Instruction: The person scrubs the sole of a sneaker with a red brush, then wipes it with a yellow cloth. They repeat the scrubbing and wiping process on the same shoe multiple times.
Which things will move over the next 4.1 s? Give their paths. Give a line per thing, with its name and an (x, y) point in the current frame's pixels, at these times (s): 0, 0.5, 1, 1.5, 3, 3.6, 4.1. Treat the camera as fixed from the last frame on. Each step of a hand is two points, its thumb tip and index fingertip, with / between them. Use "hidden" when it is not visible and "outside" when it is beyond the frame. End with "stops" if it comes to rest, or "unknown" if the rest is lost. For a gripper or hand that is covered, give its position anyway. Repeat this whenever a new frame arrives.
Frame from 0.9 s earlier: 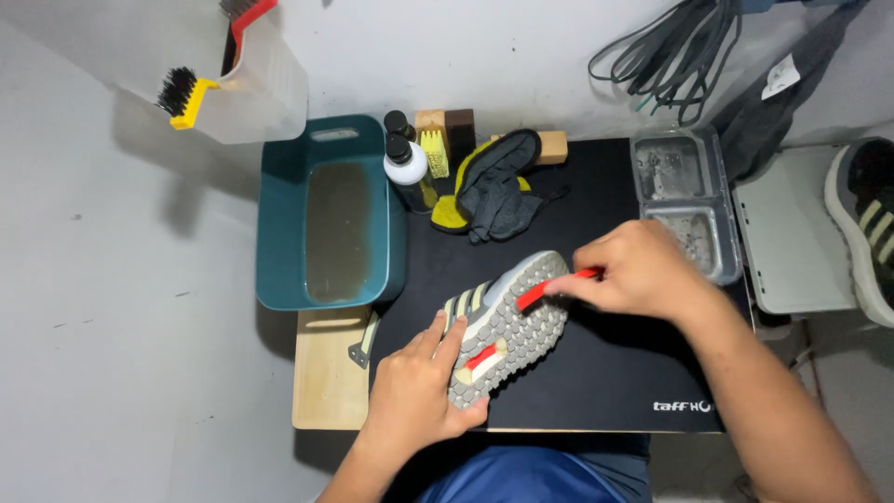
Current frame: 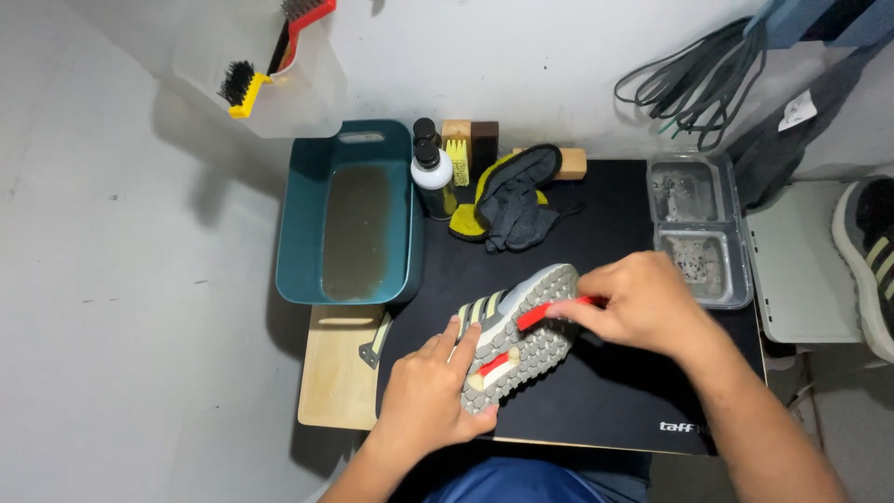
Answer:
gray sneaker with pale stripes: (514, 337) (517, 335) (507, 361) (487, 383) (468, 377) (473, 340) (469, 346)
small red brush: (580, 302) (635, 253) (595, 255) (600, 272) stops
yellow and gray cloth: (510, 200) (510, 200) (510, 200) (506, 202) (561, 357) (538, 380) (536, 381)
left hand: (492, 407)/(474, 327) (493, 410)/(474, 330) (500, 427)/(471, 381) (465, 448)/(429, 410) (478, 438)/(403, 394) (458, 412)/(414, 380) (470, 427)/(412, 383)
right hand: (552, 308)/(615, 311) (641, 264)/(638, 268) (597, 278)/(596, 262) (543, 209)/(520, 188) (504, 362)/(502, 358) (456, 408)/(453, 385) (455, 387)/(460, 382)

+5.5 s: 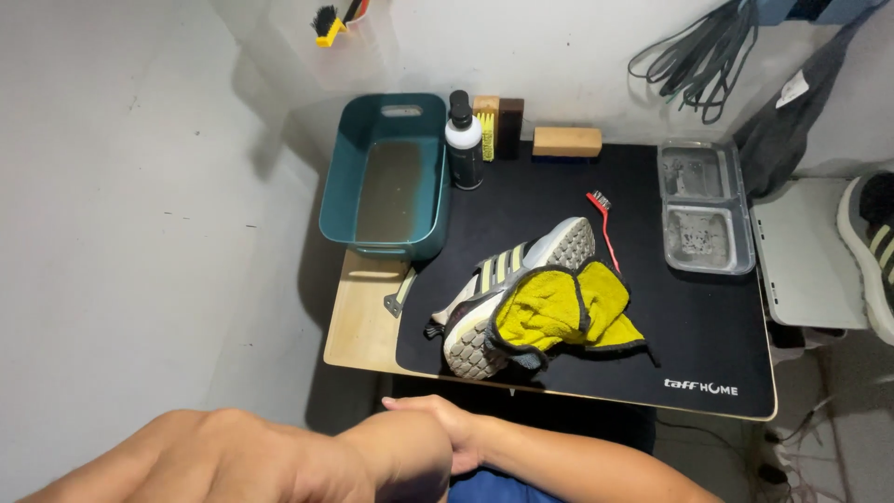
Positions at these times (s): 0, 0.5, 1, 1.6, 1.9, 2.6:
gray sneaker with pale stripes: (506, 282) (506, 282) (506, 282) (519, 279) (517, 293) (486, 296)
yellow and gray cloth: (563, 313) (563, 313) (563, 313) (578, 307) (580, 327) (546, 319)
right hand: (386, 403)/(369, 444) (407, 425)/(403, 445) (412, 419)/(433, 432) (509, 353)/(514, 326) (595, 324)/(578, 319) (477, 367)/(475, 329)

